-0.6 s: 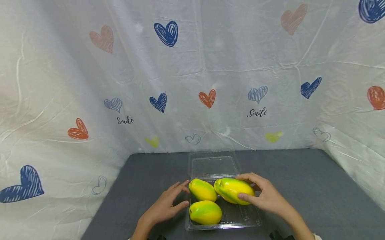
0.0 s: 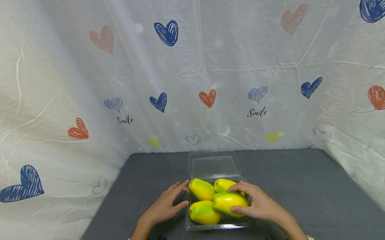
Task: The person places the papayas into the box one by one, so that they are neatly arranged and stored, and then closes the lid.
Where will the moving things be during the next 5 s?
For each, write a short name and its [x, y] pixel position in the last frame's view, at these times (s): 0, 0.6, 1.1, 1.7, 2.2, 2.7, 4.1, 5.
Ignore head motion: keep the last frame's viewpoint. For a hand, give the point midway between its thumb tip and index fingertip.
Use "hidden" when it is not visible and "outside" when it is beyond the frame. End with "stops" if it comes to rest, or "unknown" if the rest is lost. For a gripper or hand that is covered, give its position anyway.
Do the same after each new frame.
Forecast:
left hand: [188, 199] [188, 199] [188, 199] [188, 199] [188, 199] [189, 198] [192, 194] [186, 191]
right hand: [229, 201] [231, 204] [241, 179] [240, 166] [236, 163] [237, 158] [248, 167] [254, 192]

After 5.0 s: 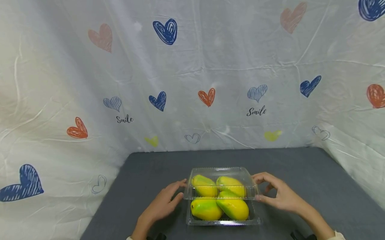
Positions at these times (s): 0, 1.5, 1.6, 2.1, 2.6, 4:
left hand: [185, 190] [190, 205] [190, 205] [189, 202] [189, 199] [188, 213]
right hand: [253, 190] [253, 199] [252, 199] [251, 199] [253, 197] [253, 214]

